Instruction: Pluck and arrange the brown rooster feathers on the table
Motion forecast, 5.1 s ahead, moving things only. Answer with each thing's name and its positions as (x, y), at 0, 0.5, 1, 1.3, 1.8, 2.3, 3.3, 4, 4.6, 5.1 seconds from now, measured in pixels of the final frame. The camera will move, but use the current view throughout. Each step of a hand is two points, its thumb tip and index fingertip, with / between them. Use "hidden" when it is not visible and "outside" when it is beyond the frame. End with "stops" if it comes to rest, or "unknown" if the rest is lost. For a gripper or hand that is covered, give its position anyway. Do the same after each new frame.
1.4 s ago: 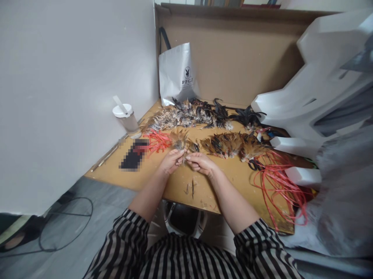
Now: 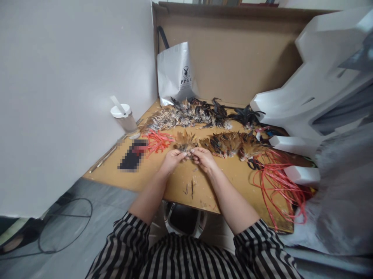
fanned bunch of brown rooster feathers: (185, 143) (184, 144) (184, 144) (174, 140) (173, 140) (179, 143) (183, 143) (176, 141) (171, 139) (172, 140)
left hand: (187, 154)/(188, 154) (187, 154)/(189, 154) (188, 155)/(188, 156) (181, 149)/(182, 149) (180, 148)/(181, 149) (185, 152)/(186, 153) (189, 155)/(189, 156) (184, 151)/(185, 152) (178, 147)/(179, 146) (179, 148)/(180, 147)
right hand: (191, 151)/(193, 152) (190, 150)/(191, 152) (189, 150)/(189, 153) (193, 155)/(192, 156) (192, 158)/(190, 160) (191, 151)/(191, 151) (188, 151)/(190, 153) (196, 146)/(194, 148) (190, 156)/(189, 158) (191, 154)/(192, 155)

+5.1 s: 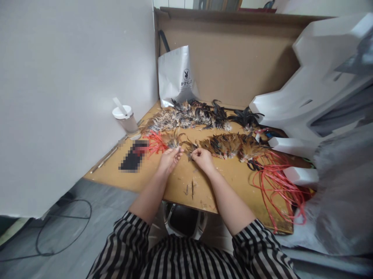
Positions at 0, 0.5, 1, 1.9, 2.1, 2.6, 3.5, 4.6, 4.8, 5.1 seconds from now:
fanned bunch of brown rooster feathers: (173, 141) (175, 141) (181, 144) (182, 145) (182, 145) (185, 145) (175, 141) (183, 145) stops
left hand: (180, 149)/(181, 148) (182, 149)/(182, 149) (186, 154)/(188, 154) (186, 155)/(188, 155) (187, 155)/(189, 155) (189, 156)/(190, 160) (182, 150)/(182, 150) (188, 155)/(190, 155) stops
right hand: (192, 155)/(192, 156) (192, 154)/(193, 155) (193, 151)/(195, 147) (191, 152)/(192, 152) (191, 152)/(194, 153) (190, 151)/(193, 153) (198, 156)/(196, 156) (191, 150)/(191, 152) stops

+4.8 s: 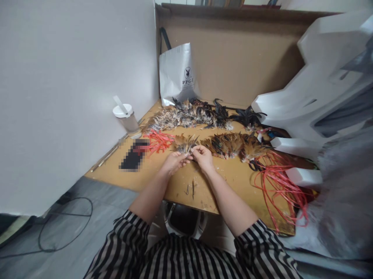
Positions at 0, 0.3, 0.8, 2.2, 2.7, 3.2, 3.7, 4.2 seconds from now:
right hand: (192, 149)/(192, 151) (190, 150)/(191, 151) (189, 151)/(190, 152) (199, 158)/(200, 159) (192, 152)/(193, 153) (192, 150)/(193, 151) (192, 152)/(191, 152) (203, 144)/(204, 143)

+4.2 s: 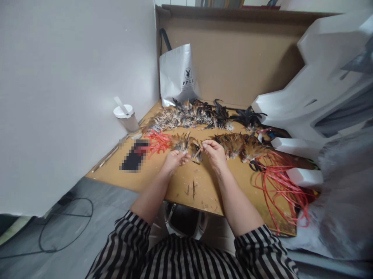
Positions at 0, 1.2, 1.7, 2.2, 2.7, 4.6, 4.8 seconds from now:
right hand: (204, 145)/(204, 144) (193, 154)/(191, 156) (200, 149)/(198, 142) (204, 145)/(202, 146) (191, 152)/(193, 154) (200, 160)/(200, 162) (199, 152)/(199, 154)

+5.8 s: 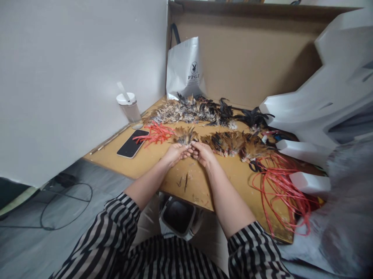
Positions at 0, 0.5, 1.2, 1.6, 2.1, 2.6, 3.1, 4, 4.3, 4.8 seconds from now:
left hand: (191, 146)/(192, 148) (190, 147)/(191, 150) (190, 147)/(190, 151) (190, 150)/(192, 153) (190, 151)/(188, 156) (190, 151)/(190, 153) (184, 143)/(185, 143) (184, 143)/(185, 144) (184, 144)/(185, 145) (188, 147)/(188, 148)
right hand: (192, 142)/(192, 147) (190, 144)/(191, 146) (188, 143)/(190, 144) (189, 146)/(191, 148) (188, 148)/(189, 151) (189, 148)/(190, 150) (203, 141)/(203, 143) (199, 146)/(199, 145) (197, 144)/(199, 141) (191, 146)/(193, 147)

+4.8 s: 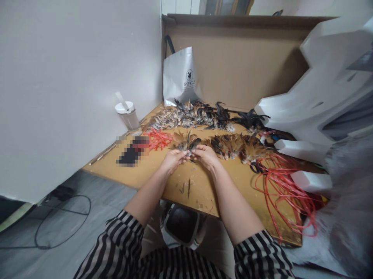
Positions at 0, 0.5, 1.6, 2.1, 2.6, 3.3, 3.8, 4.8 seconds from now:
fanned bunch of brown rooster feathers: (184, 143) (184, 142) (186, 143) (188, 143) (191, 144) (178, 137) (145, 131) (178, 139)
left hand: (188, 153)/(189, 153) (188, 152)/(188, 154) (190, 154)/(189, 157) (190, 154)/(191, 158) (191, 156)/(191, 160) (184, 148)/(186, 151) (158, 140)/(160, 138) (182, 149)/(187, 150)
right hand: (191, 151)/(194, 151) (191, 149)/(195, 153) (189, 149)/(192, 152) (190, 150)/(191, 152) (190, 153)/(191, 154) (193, 148)/(191, 147) (184, 156)/(184, 157) (181, 155)/(181, 160)

